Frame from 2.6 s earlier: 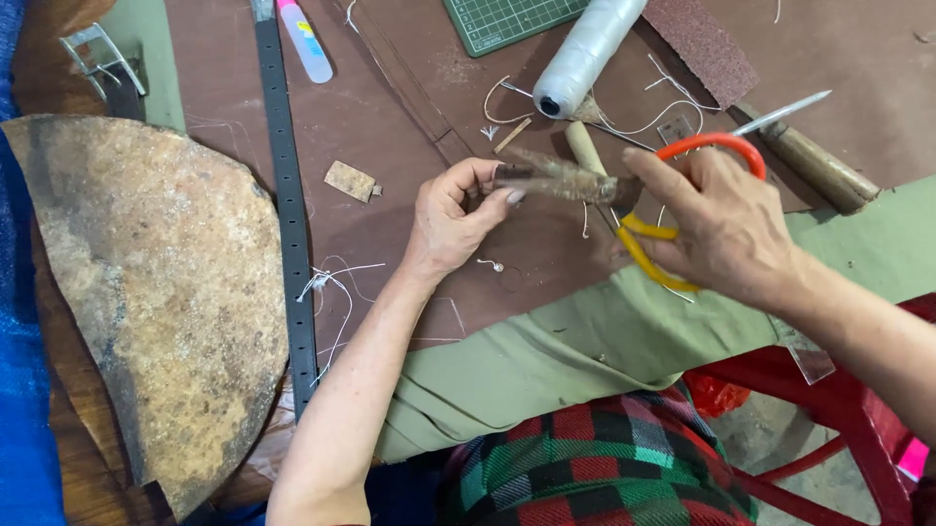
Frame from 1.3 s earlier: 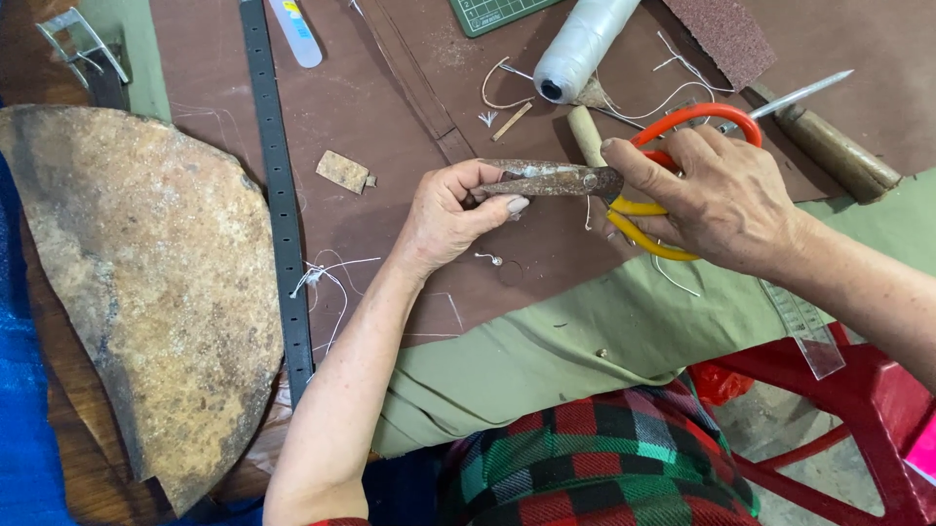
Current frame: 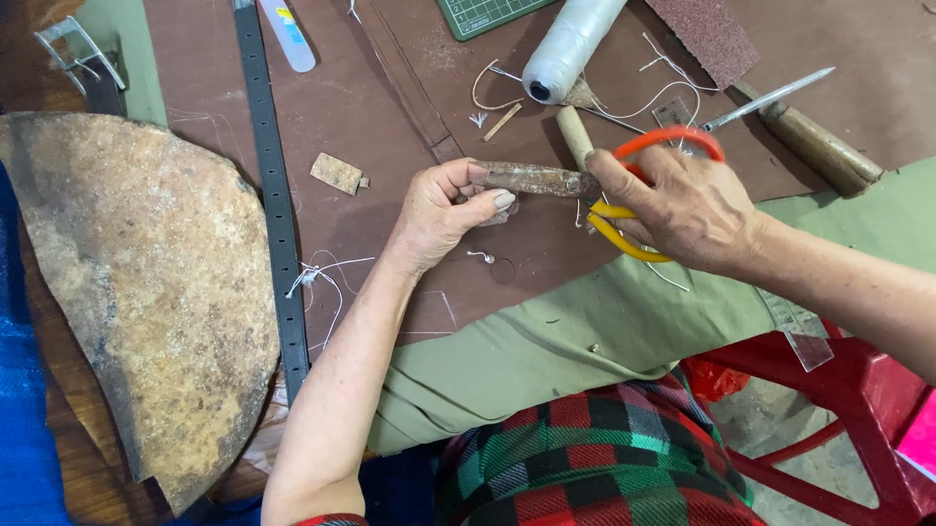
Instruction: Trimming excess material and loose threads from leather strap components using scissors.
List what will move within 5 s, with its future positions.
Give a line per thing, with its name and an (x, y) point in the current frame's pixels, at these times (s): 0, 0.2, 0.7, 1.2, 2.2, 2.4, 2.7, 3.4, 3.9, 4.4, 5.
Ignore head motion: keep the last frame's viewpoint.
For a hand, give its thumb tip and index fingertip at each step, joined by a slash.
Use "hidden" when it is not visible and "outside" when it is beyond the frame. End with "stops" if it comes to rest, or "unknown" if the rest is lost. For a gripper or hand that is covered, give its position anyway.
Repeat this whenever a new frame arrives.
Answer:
scissors with red and yellow handles: (589, 186) (591, 188) (659, 168) (635, 162) (613, 208) (657, 281) (630, 324) (624, 313) (624, 314) (621, 311) (618, 309)
brown leather strap: (417, 102) (414, 101) (430, 101) (437, 94) (435, 90) (430, 91) (436, 92) (442, 96) stops
left hand: (509, 199)/(512, 182) (515, 197)/(505, 188) (516, 190)/(515, 169) (521, 195)/(526, 182) (522, 201)/(526, 190) (507, 190)/(521, 184) (519, 188)/(530, 187) (530, 190)/(538, 190) (529, 191)/(540, 189) (532, 191)/(540, 193) (536, 197)/(543, 195)
right hand: (619, 203)/(599, 162) (611, 221)/(591, 164) (616, 238)/(627, 158) (588, 219)/(605, 140) (580, 235)/(585, 174) (674, 321)/(612, 286) (660, 368)/(604, 341) (647, 365)/(601, 325) (645, 361)/(600, 325) (638, 356)/(600, 323) (611, 354)/(598, 312)

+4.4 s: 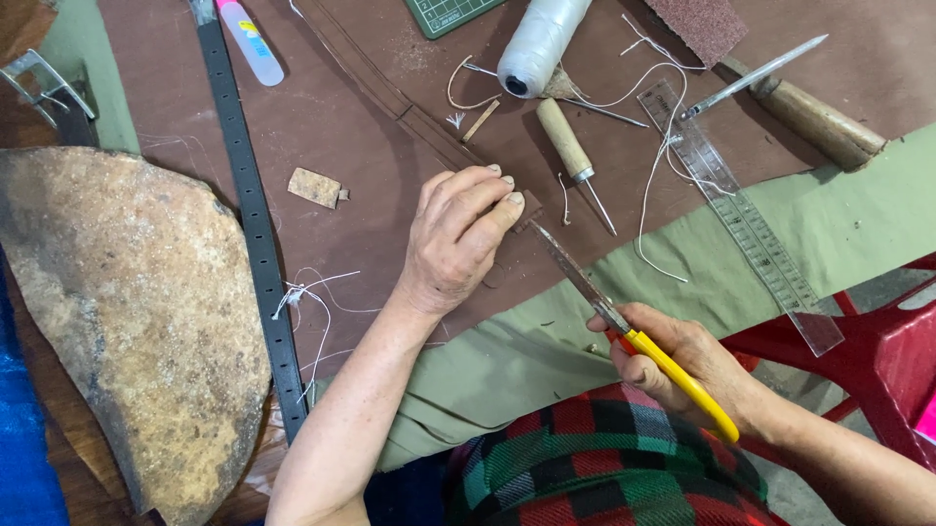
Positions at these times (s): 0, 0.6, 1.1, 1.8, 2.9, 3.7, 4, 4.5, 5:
left hand: (508, 201)/(515, 203) (512, 206)/(520, 204) stops
right hand: (629, 366)/(591, 328) (603, 362)/(588, 317) (592, 349)/(586, 301) (585, 348)/(579, 326) (613, 358)/(585, 345) (605, 355)/(588, 340) (594, 353)/(590, 336) (589, 342)/(585, 334) (596, 344)/(590, 338)

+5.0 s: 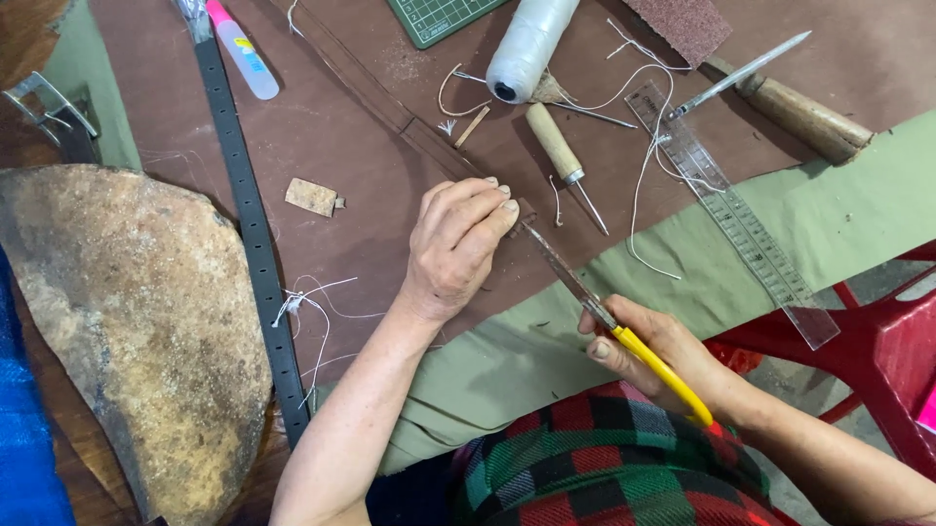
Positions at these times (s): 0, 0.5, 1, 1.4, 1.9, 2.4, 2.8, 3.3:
scissors with red and yellow handles: (601, 314) (599, 312) (597, 316) (594, 313) (589, 316) (589, 314) (580, 324) (593, 327)
brown leather strap: (404, 118) (406, 119) (413, 121) (413, 120) (423, 121) (422, 122) (423, 119) (430, 121)
right hand: (592, 342)/(587, 337) (590, 343)/(584, 334) (588, 343)/(579, 337) (581, 343)/(578, 333) (570, 344)/(571, 342) (578, 342)/(575, 344) (565, 356)/(564, 360) (582, 354)/(572, 357)

